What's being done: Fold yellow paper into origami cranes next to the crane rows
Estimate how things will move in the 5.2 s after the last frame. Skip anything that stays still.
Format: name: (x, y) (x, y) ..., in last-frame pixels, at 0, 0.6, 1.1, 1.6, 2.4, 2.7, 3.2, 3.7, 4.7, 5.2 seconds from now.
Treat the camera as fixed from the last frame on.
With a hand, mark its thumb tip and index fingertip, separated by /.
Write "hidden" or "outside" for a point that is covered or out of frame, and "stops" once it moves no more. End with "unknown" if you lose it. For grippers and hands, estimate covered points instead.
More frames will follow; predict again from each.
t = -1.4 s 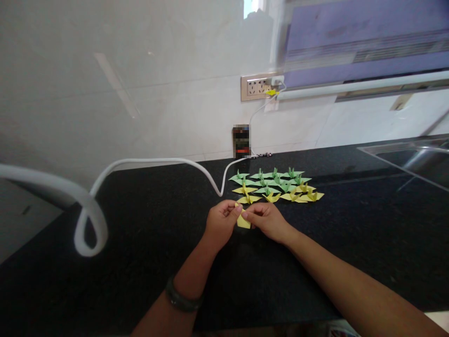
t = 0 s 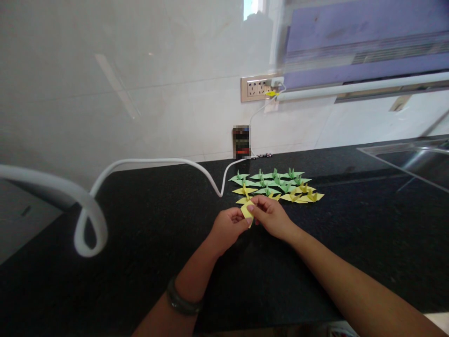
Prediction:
left hand: (252, 219)/(251, 221) (246, 213)/(242, 206) (241, 208)/(244, 207) (246, 211)/(246, 214) (243, 211)/(244, 214) (249, 217)/(250, 222) (247, 216)/(248, 220) (243, 212)/(243, 211) (243, 211)/(240, 203) (245, 215)/(241, 202)

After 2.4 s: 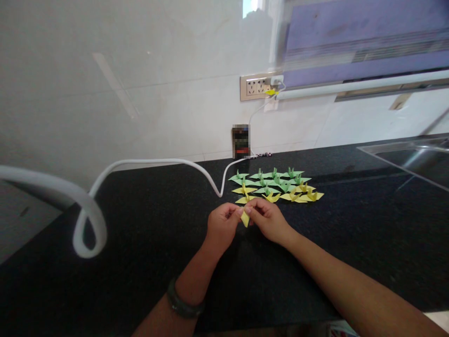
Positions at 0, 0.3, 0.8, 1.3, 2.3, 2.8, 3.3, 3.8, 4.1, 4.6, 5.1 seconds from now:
yellow folded origami paper: (245, 218) (243, 214) (246, 210) (244, 210) (243, 209) (242, 205) (242, 204) (241, 201) (242, 203) (242, 205) (242, 210)
left hand: (243, 211)/(244, 214) (249, 217)/(250, 222) (247, 216)/(248, 220) (242, 212)/(242, 211) (243, 211)/(240, 203) stops
right hand: (247, 210)/(246, 213) (247, 210)/(247, 211) (250, 206)/(250, 208) (249, 208)/(245, 202) (248, 207)/(246, 208) (249, 204)/(248, 210) (251, 203)/(248, 204) (252, 206)/(244, 195) (253, 204)/(249, 198) (250, 208)/(248, 202) (249, 212)/(244, 218)

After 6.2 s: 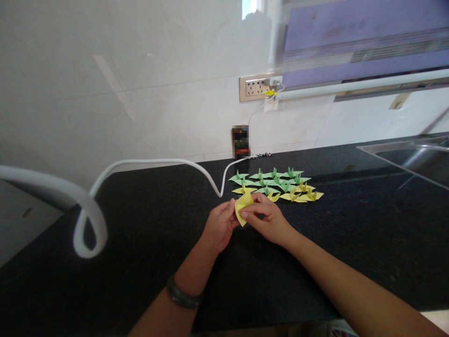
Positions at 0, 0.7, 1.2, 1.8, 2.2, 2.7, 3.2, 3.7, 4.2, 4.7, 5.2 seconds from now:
yellow folded origami paper: (243, 207) (244, 211) (249, 215) (242, 214) (243, 213) (240, 212) (244, 213) (242, 214) (240, 215) (242, 219) (238, 211)
left hand: (235, 201)/(243, 202) (241, 207)/(243, 204) (247, 211)/(247, 211) (241, 208)/(239, 198) (240, 209)/(243, 206) (235, 207)/(238, 205) (241, 210)/(243, 208) (241, 209)/(242, 210) (239, 205)/(240, 207) (238, 206)/(239, 210) (235, 205)/(234, 207)
right hand: (246, 216)/(240, 215) (250, 208)/(254, 197) (254, 203)/(249, 206) (244, 211)/(242, 202) (243, 217)/(237, 210) (243, 227)/(234, 211) (247, 210)/(246, 208) (246, 211)/(240, 206) (246, 215)/(236, 209) (244, 209)/(245, 211) (243, 214)/(241, 212)

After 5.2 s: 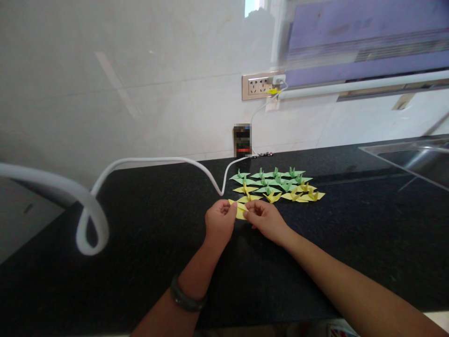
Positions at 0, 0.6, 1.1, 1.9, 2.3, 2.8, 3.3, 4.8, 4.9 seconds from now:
yellow folded origami paper: (240, 211) (249, 208) (250, 206) (246, 204) (247, 211) (248, 213) (248, 216) (248, 223) (248, 223)
left hand: (237, 205)/(236, 206) (247, 212)/(245, 210) (246, 211)/(244, 210) (246, 212)/(241, 211) (242, 205)/(244, 206) (246, 208)/(246, 205) (246, 209)/(247, 208) (247, 214)/(248, 217) (248, 215)/(248, 217)
right hand: (244, 214)/(243, 211) (255, 206)/(256, 197) (259, 199)/(256, 195) (251, 203)/(246, 198) (250, 205)/(246, 199) (251, 204)/(245, 203) (250, 205)/(244, 204) (247, 210)/(247, 212) (247, 210)/(246, 211)

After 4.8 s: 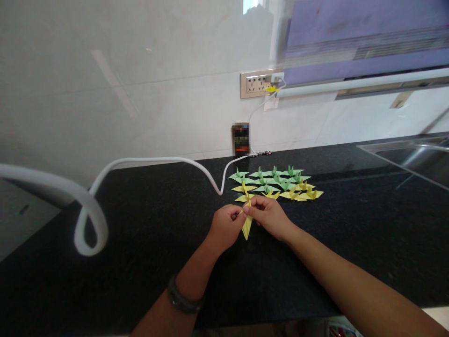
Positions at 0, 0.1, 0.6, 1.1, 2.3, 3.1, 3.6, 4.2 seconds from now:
right hand: (246, 209)/(246, 211) (246, 210)/(245, 210) (247, 209)/(244, 210) (246, 208)/(244, 210) (251, 205)/(249, 207) (246, 210)/(251, 214) (251, 199)/(251, 211) (247, 205)/(243, 206)

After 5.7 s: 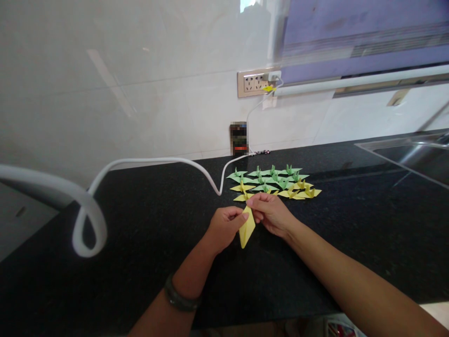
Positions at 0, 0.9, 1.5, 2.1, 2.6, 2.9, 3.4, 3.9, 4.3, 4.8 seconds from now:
yellow folded origami paper: (246, 227) (245, 220) (246, 209) (245, 205) (246, 204) (246, 206) (245, 211) (244, 207) (244, 210) (247, 211)
left hand: (250, 214)/(253, 221) (248, 215)/(247, 216) (250, 213)/(244, 204) (246, 208)/(245, 207) (243, 208)/(243, 206) (243, 210)/(244, 208) (244, 212)/(245, 214) (241, 209)/(241, 210) (244, 211)/(243, 214) (247, 213)/(245, 216)
right hand: (250, 200)/(253, 204) (246, 205)/(249, 210) (252, 198)/(252, 203) (246, 204)/(245, 208) (246, 206)/(246, 203) (245, 207)/(244, 205) (250, 205)/(248, 207) (258, 195)/(258, 195) (248, 204)/(250, 210) (252, 198)/(260, 210)

